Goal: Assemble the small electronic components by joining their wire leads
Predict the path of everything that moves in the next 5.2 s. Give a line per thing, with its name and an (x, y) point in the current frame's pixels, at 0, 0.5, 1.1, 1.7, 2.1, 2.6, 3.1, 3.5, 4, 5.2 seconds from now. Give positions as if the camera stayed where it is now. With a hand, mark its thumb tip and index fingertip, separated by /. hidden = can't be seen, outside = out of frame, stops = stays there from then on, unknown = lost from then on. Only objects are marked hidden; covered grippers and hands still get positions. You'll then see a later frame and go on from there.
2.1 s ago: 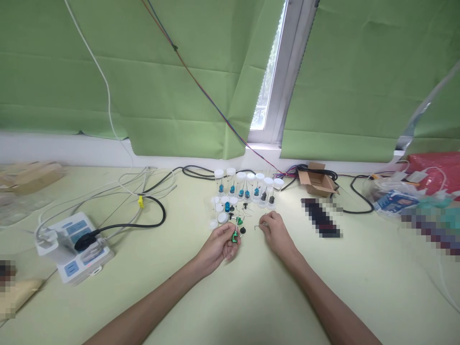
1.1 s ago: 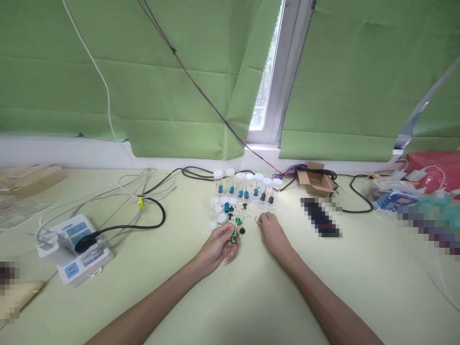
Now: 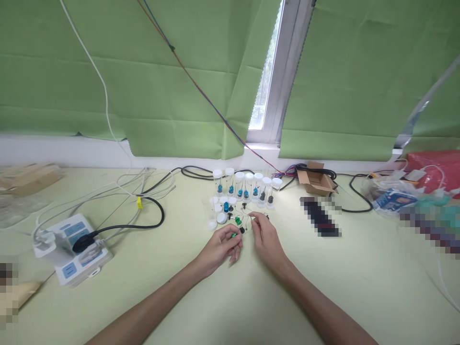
thin wire lead with white connector: (252, 217) (252, 220) (244, 232) (241, 232) (241, 233) (241, 233) (240, 233) (241, 234) stops
left hand: (243, 234)/(239, 238) (245, 237)/(243, 242) (246, 240)/(247, 244) (246, 240)/(246, 238) stops
right hand: (255, 221)/(247, 216) (258, 220)/(254, 215) (247, 230)/(244, 231) (243, 230)/(243, 232) (243, 230)/(243, 231) (242, 231)/(242, 234) (240, 228)/(244, 232) (241, 228)/(246, 231) (245, 224)/(250, 227) (246, 228)/(247, 230)

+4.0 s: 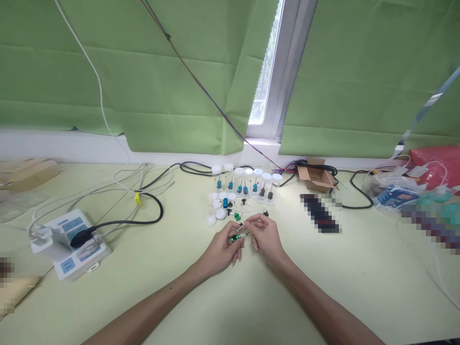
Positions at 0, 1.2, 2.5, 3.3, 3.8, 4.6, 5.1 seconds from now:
right hand: (244, 220)/(249, 223) (245, 224)/(246, 227) (247, 231)/(242, 235) (245, 229)/(244, 235) (244, 230)/(240, 233) (243, 232)/(244, 238) (242, 232)/(244, 239)

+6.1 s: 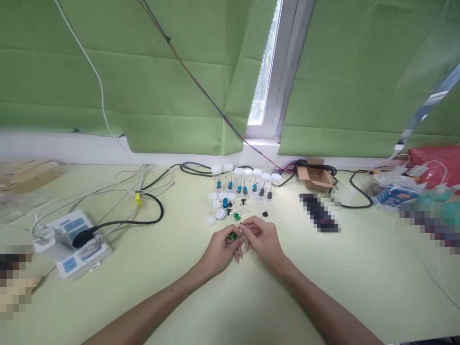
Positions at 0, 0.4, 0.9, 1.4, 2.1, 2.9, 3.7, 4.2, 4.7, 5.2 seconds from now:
small green circuit board component: (233, 237) (232, 236) (230, 236) (230, 235) (225, 231) (221, 228) (222, 227) (221, 229) (225, 231) (227, 233)
left hand: (246, 238)/(243, 242) (245, 237)/(243, 242) (244, 235)/(241, 242) (244, 234)/(239, 241) (239, 229)/(236, 234) (233, 225)/(230, 229) (235, 225)/(232, 229) (235, 225)/(232, 229) (237, 229)/(235, 229) (239, 235)/(238, 232)
right hand: (241, 227)/(242, 230) (242, 226)/(244, 232) (246, 223)/(243, 229) (253, 217)/(249, 224) (252, 218)/(249, 221) (252, 228)/(244, 225) (248, 229)/(242, 234) (246, 232)/(242, 232) (241, 234)/(232, 223) (239, 238)/(227, 233)

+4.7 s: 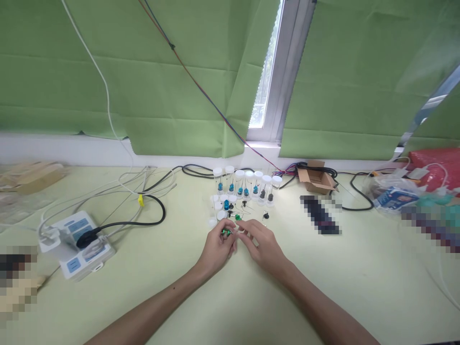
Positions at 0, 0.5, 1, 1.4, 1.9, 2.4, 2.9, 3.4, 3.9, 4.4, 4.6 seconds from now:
left hand: (239, 230)/(236, 230) (240, 236)/(240, 233) (242, 235)/(241, 234) (240, 236)/(239, 233) (239, 238)/(239, 233) (238, 237)/(239, 234) (242, 234)/(241, 236) (239, 238)/(239, 236) (239, 241)/(241, 237) (242, 235)/(241, 238) (242, 236)/(242, 239)
right hand: (242, 235)/(234, 224) (241, 239)/(229, 235) (242, 238)/(236, 236) (241, 238)/(237, 240) (240, 239)/(242, 249) (238, 240)/(241, 248) (242, 238)/(232, 233) (241, 243)/(229, 244) (237, 242)/(232, 241) (238, 239)/(237, 244) (238, 237)/(238, 245)

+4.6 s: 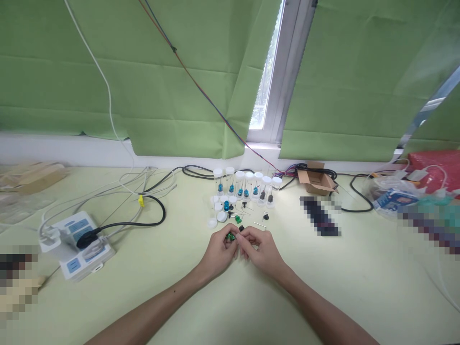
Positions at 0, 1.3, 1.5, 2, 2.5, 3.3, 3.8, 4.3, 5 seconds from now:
left hand: (242, 237)/(242, 240) (241, 237)/(243, 239) (242, 235)/(242, 238) (243, 236)/(244, 239) (244, 237)/(246, 240) (244, 238)/(247, 240) (245, 238)/(248, 240) (236, 239)/(242, 231) (233, 238)/(241, 228)

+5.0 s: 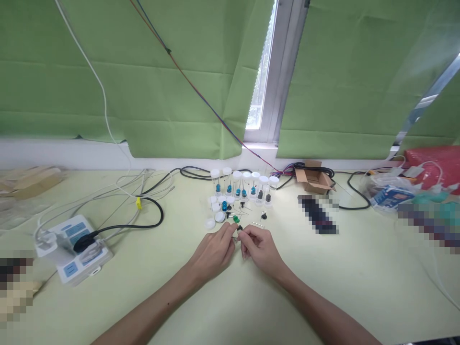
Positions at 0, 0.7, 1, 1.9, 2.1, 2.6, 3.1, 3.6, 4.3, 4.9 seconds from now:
right hand: (239, 232)/(241, 245) (242, 226)/(243, 239) (242, 225)/(242, 239) (242, 225)/(241, 238) (244, 222)/(243, 236) (245, 221)/(244, 234) (245, 221)/(245, 235) (247, 220)/(245, 234) (247, 221)/(246, 230) (247, 221)/(247, 226)

